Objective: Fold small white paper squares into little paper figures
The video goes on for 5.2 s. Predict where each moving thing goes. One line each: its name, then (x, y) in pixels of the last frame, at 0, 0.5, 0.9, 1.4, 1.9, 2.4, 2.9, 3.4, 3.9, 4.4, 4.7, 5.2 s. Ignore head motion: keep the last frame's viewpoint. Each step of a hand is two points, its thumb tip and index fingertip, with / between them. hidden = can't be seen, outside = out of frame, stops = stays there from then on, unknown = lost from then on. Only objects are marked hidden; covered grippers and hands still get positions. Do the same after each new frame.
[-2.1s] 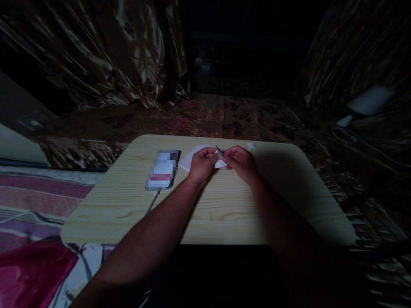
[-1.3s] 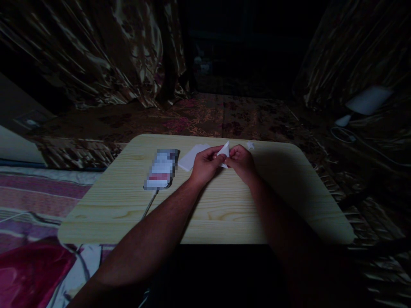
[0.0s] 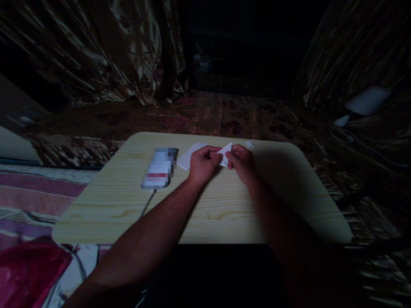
right hand: (226, 152)/(228, 154) (225, 155)/(224, 154) (223, 156)/(223, 157) (223, 154)/(225, 157) (224, 154)/(227, 158) (224, 154)/(227, 158) (225, 153)/(228, 158) (230, 150)/(232, 154) (234, 148)/(236, 153) (229, 151)/(230, 156) stops

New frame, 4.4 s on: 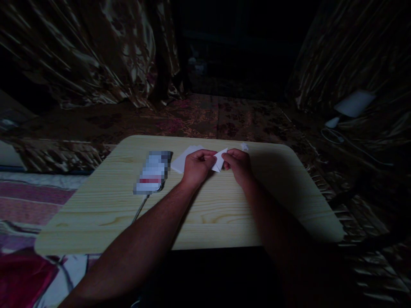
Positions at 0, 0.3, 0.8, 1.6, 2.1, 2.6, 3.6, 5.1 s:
folded white paper: (219, 159) (219, 159) (220, 162) (218, 161) (217, 159) (214, 156) (208, 152) (196, 153)
left hand: (218, 158)/(217, 154) (218, 158)/(217, 154) (218, 159)/(217, 157) (218, 159)/(216, 156) (214, 157)/(213, 153) (211, 155)/(210, 152) (205, 151)/(204, 148) (191, 145)/(190, 145)
right hand: (223, 154)/(224, 159) (223, 154)/(226, 159) (225, 154)/(228, 157) (222, 155)/(224, 159) (219, 160)/(220, 163) (217, 163)/(218, 166) (215, 168)/(214, 165) (214, 172)/(214, 174)

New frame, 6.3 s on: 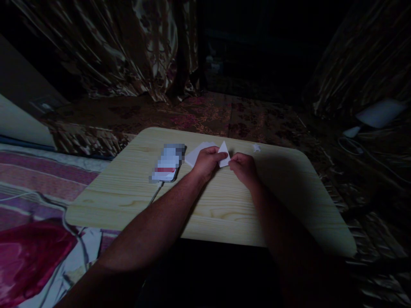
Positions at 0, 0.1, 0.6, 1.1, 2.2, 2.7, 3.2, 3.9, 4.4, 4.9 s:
right hand: (230, 163)/(231, 166) (230, 161)/(231, 164) (234, 157)/(234, 159) (233, 156)/(233, 159) (236, 155)/(236, 151) (232, 158)/(234, 159) (231, 156)/(233, 154) (231, 156)/(233, 155) (233, 156)/(233, 156) (235, 154)/(235, 156)

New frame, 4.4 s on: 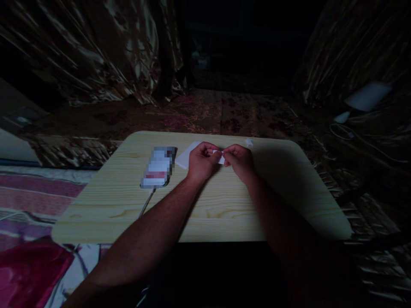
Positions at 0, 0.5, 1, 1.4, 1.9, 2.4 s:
folded white paper: (219, 154) (221, 154) (228, 152) (222, 156) stops
left hand: (222, 153)/(217, 150) (222, 152)/(219, 153) (210, 144)/(209, 149) (220, 152)/(218, 155) (221, 154)/(218, 160) (221, 156)/(217, 163)
right hand: (223, 153)/(224, 154) (225, 151)/(225, 153) (232, 150)/(232, 151) (228, 153)/(228, 154) stops

